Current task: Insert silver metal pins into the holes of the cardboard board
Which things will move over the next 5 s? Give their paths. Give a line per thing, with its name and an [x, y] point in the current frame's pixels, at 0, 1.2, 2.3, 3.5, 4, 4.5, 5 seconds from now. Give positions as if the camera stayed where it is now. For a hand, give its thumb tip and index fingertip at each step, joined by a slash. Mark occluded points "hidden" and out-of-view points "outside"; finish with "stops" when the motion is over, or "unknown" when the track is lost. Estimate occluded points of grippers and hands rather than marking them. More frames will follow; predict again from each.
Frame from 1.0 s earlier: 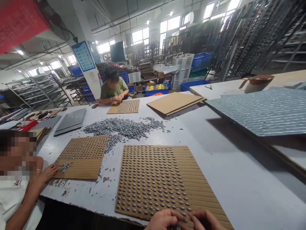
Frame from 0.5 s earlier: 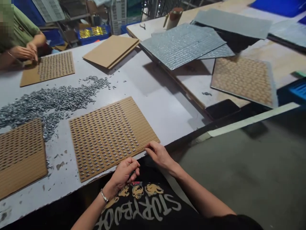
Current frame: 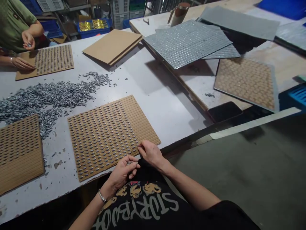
handful of silver metal pins: [130, 164] [126, 165] [106, 126] [116, 125] [113, 119] [115, 120] [119, 121]
left hand: [137, 163]/[136, 161] [130, 156]/[133, 156] [109, 120]/[107, 118] [120, 114]/[118, 117] [115, 110]/[114, 114] [113, 109]/[119, 112] [122, 113]/[123, 114]
right hand: [140, 147]/[140, 148] [143, 139]/[143, 142] [122, 101]/[122, 100] [122, 113]/[124, 118] [123, 101]/[123, 104] [117, 110]/[116, 111] [126, 105]/[125, 108]

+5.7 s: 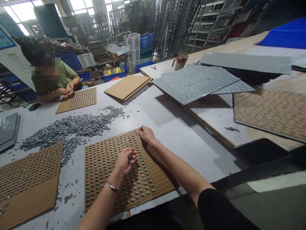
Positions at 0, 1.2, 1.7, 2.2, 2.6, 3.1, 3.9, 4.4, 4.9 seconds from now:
handful of silver metal pins: [130, 157] [129, 152] [132, 159] [136, 168] [137, 174] [132, 167] [129, 160] [131, 158] [128, 159]
left hand: [134, 150]/[134, 149] [131, 146]/[133, 145] [135, 147]/[141, 155] [134, 153]/[139, 159] [141, 161]/[140, 166] [137, 160]/[136, 157] [132, 150]/[131, 152] [134, 148]/[133, 150] [132, 150]/[130, 150]
right hand: [140, 131]/[139, 132] [136, 129]/[137, 130] [136, 159]/[136, 159] [137, 157]/[138, 161] [141, 161]/[142, 162] [144, 141]/[144, 143] [136, 141]/[135, 141] [142, 136]/[141, 138] [140, 138]/[139, 138]

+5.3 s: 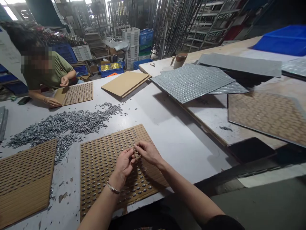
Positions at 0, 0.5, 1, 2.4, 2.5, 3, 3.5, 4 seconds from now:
right hand: [135, 145]/[136, 150] [140, 137]/[139, 138] [138, 138]/[136, 137] [140, 142]/[136, 140] [140, 142]/[136, 139] [140, 150]/[141, 153] [140, 140]/[139, 142] [138, 150]/[136, 150]

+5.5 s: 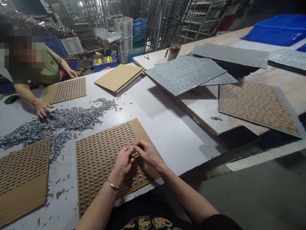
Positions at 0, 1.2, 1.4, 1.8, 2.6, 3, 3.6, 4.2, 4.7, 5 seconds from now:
handful of silver metal pins: [131, 157] [134, 156] [128, 155] [126, 157] [132, 161] [131, 165] [131, 162] [128, 163] [133, 165] [133, 166]
left hand: [134, 147]/[133, 148] [137, 149]/[134, 149] [131, 148]/[129, 147] [129, 153]/[127, 149] [134, 150]/[136, 151] [134, 153]/[136, 156] [134, 152]/[134, 154] [131, 153]/[132, 153] [136, 155]/[135, 158] [136, 154]/[135, 158]
right hand: [136, 146]/[134, 148] [137, 148]/[136, 151] [140, 142]/[139, 145] [139, 141]/[138, 143] [137, 153]/[134, 153] [136, 156]/[134, 158] [141, 147]/[141, 150] [140, 144]/[140, 144] [138, 159]/[137, 159] [137, 159]/[135, 158]

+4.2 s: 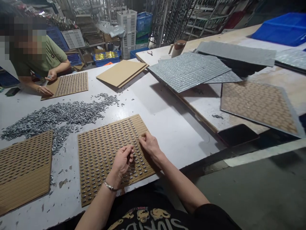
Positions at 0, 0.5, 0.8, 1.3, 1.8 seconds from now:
handful of silver metal pins: [129, 157] [134, 158] [134, 159] [134, 159] [131, 158]
right hand: [141, 139]/[141, 139] [139, 153]/[138, 152] [138, 152]/[136, 152] [143, 146]/[140, 147] [142, 140]/[143, 143]

